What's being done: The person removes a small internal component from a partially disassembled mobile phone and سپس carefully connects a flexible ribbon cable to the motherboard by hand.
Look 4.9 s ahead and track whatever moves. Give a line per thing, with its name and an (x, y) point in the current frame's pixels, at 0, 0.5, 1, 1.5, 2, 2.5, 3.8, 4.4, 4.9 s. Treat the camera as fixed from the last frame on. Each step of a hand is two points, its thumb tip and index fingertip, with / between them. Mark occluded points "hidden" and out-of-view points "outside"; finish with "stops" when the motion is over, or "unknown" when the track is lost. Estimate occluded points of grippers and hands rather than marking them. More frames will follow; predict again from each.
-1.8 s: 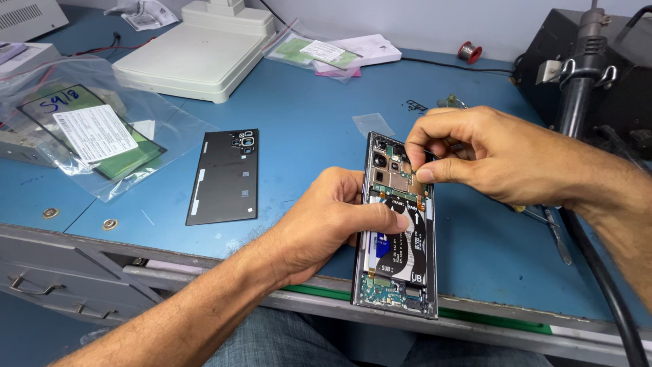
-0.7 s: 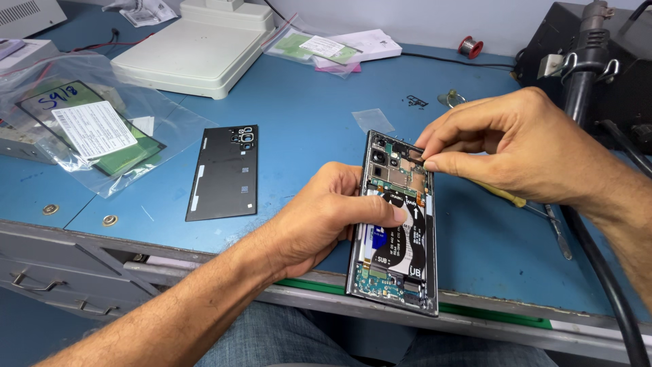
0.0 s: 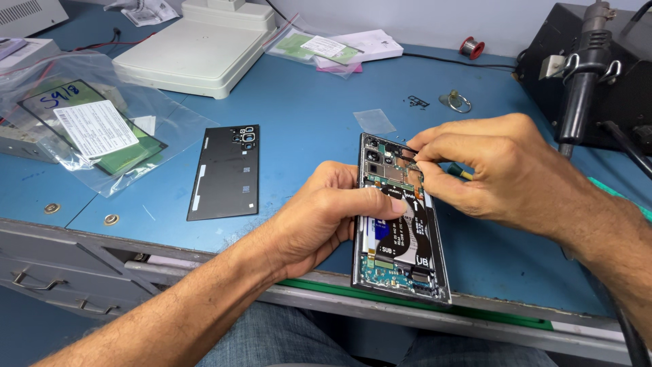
opened smartphone body: (399, 217) (403, 225) (405, 225) (401, 222) (405, 220) (403, 225) (395, 224) (401, 228) (406, 233)
motherboard with cameras and ribbon cables: (392, 169) (398, 174) (398, 175) (394, 173) (400, 170) (401, 173) (393, 172) (397, 176) (401, 183)
small black camera module: (392, 149) (397, 153) (397, 154) (395, 153) (398, 150) (400, 152) (396, 154) (398, 158) (409, 157)
left hand: (396, 207)/(411, 204) (403, 220)/(406, 216) (405, 223)/(405, 219) (403, 217)/(402, 215) (402, 215)/(409, 212) (402, 220)/(407, 215) (400, 216)/(406, 212) (401, 222)/(407, 218) (406, 228)/(409, 224)
right hand: (424, 172)/(422, 158) (422, 159)/(417, 152) (409, 162)/(412, 156) (400, 172)/(424, 172) (434, 143)/(427, 135) (424, 161)/(422, 147) (415, 171)/(428, 168) (413, 169)/(411, 154) (420, 155)/(426, 150)

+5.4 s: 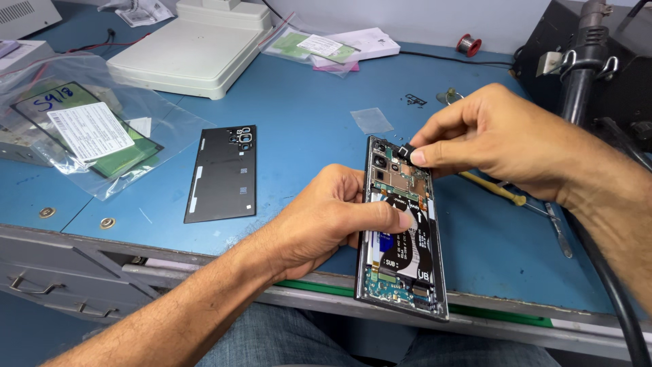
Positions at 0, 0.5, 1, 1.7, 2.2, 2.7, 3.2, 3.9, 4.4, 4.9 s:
small black camera module: (404, 152) (451, 147) hidden hidden hidden hidden hidden hidden hidden hidden
right hand: (418, 158)/(410, 155) (459, 138)/(463, 146) (423, 161)/(414, 152) (407, 175)/(415, 165) (422, 168)/(414, 157) (423, 162)/(427, 162) (423, 159)/(431, 163) (424, 160)/(428, 162) (420, 159)/(431, 159) (426, 156)/(431, 161)

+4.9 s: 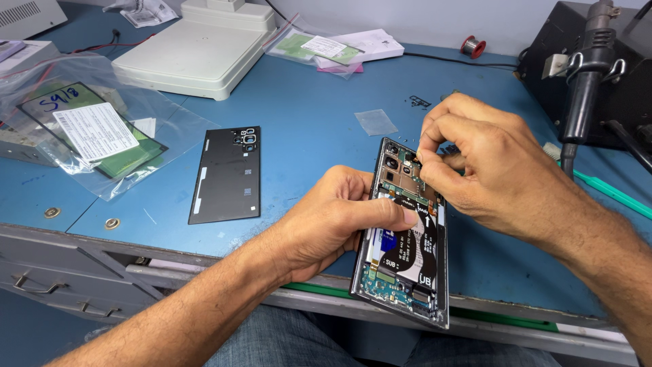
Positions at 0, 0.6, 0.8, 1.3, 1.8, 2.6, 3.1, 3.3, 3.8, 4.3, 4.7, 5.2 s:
opened smartphone body: (403, 231) (397, 219) (391, 215) (387, 208) (384, 211) (383, 218) (382, 218) (383, 215) (387, 212) (358, 170) stops
motherboard with cameras and ribbon cables: (406, 177) (404, 165) (401, 163) (402, 160) (399, 164) (400, 169) (400, 167) (400, 163) (398, 160) (340, 124) (340, 119) (344, 115)
left hand: (406, 216)/(417, 213) (403, 212)/(416, 201) (408, 211)/(415, 194) (405, 203)/(362, 128) (403, 209)/(369, 131) (400, 221)/(376, 129) (401, 215)/(387, 140) (402, 211)/(386, 136) (393, 210)/(383, 141) (367, 177)/(322, 119) (372, 170)/(323, 113) (380, 174)/(325, 107)
right hand: (426, 156)/(431, 161) (452, 157)/(429, 152) (449, 160)/(428, 158) (450, 153)/(434, 154) (444, 161)/(427, 155) (443, 163)/(426, 160) (444, 153)/(426, 153) (445, 147)/(422, 148) (429, 142)/(414, 151) (425, 201)/(422, 184) (399, 219)/(402, 206) (397, 212)/(401, 207)

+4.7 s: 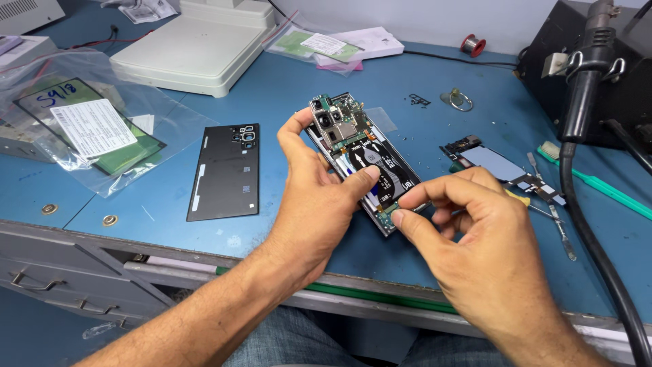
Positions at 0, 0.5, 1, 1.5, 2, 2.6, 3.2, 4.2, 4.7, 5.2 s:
opened smartphone body: (363, 166) (363, 168) (360, 168) (364, 163) (358, 165) (362, 163) (386, 183) (387, 189) (394, 195) (396, 197)
motherboard with cameras and ribbon cables: (340, 120) (344, 116) (339, 117) (346, 112) (332, 114) (342, 110) (364, 130) (372, 141) (378, 147) (388, 148)
left hand: (372, 171)/(323, 114) (381, 176)/(325, 108) (379, 178)/(324, 108) (381, 181)/(330, 101) (370, 174)/(316, 107) (369, 190)/(321, 98) (400, 193)/(346, 124) (400, 203)/(350, 132) (404, 208)/(357, 134) (408, 210)/(366, 136)
right hand: (400, 221)/(403, 207) (398, 213)/(402, 209) (394, 207)/(399, 204) (389, 202)/(391, 213) (381, 215)/(391, 213) (385, 211)/(388, 225) (410, 112)/(399, 104) (406, 156)/(406, 152) (407, 163)/(417, 166) (411, 134)/(400, 131)

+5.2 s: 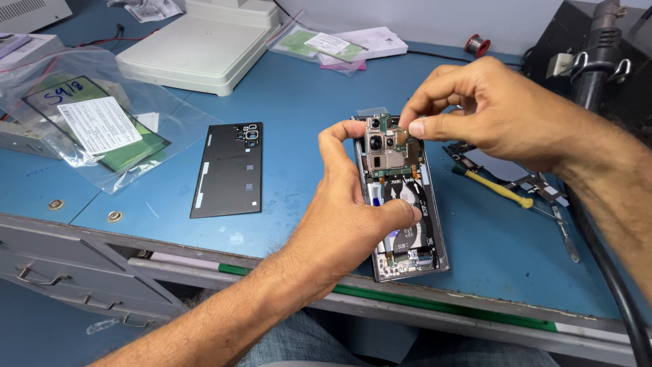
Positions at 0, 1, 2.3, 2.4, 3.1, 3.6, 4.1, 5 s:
opened smartphone body: (398, 196) (388, 191) (378, 164) (381, 167) (393, 188) (419, 214) (432, 218) (433, 220)
motherboard with cameras and ribbon cables: (391, 146) (391, 8) (391, 43) stops
left hand: (411, 210)/(369, 135) (366, 186)/(352, 133) (361, 167)/(348, 114) (365, 159)/(356, 118) (381, 193)/(384, 161) (415, 216)/(418, 181) (428, 217)/(433, 180) (430, 218)/(434, 183)
right hand: (414, 132)/(403, 130) (414, 25)/(407, 32) (418, 178)/(403, 171) (422, 180)/(408, 172) (433, 210)/(422, 192) (440, 154)/(441, 132) (443, 148)/(447, 141) (449, 143)/(452, 143)

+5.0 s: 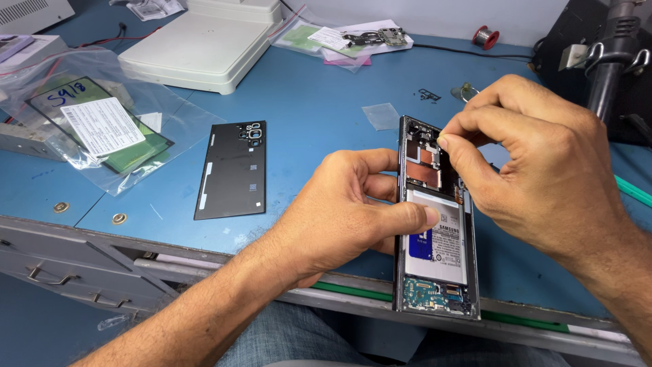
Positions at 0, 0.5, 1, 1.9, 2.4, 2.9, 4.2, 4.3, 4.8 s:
opened smartphone body: (435, 216) (435, 216) (440, 212) (447, 222) (433, 196) (415, 174) (413, 184) stops
left hand: (431, 215)/(436, 179) (431, 214)/(435, 179) (423, 210)/(435, 173) (439, 227)/(449, 188) (415, 193)/(423, 165) (361, 134)/(404, 144) (383, 177)/(397, 169) (388, 190)/(394, 171) (381, 201)/(399, 165)
right hand: (451, 138)/(454, 137) (449, 140)/(451, 137) (482, 114)/(480, 95) (473, 131)/(464, 122) (500, 119)/(478, 125) (461, 189)/(441, 189) (457, 203)/(448, 197) (457, 203)/(448, 197) (465, 202)/(454, 195)

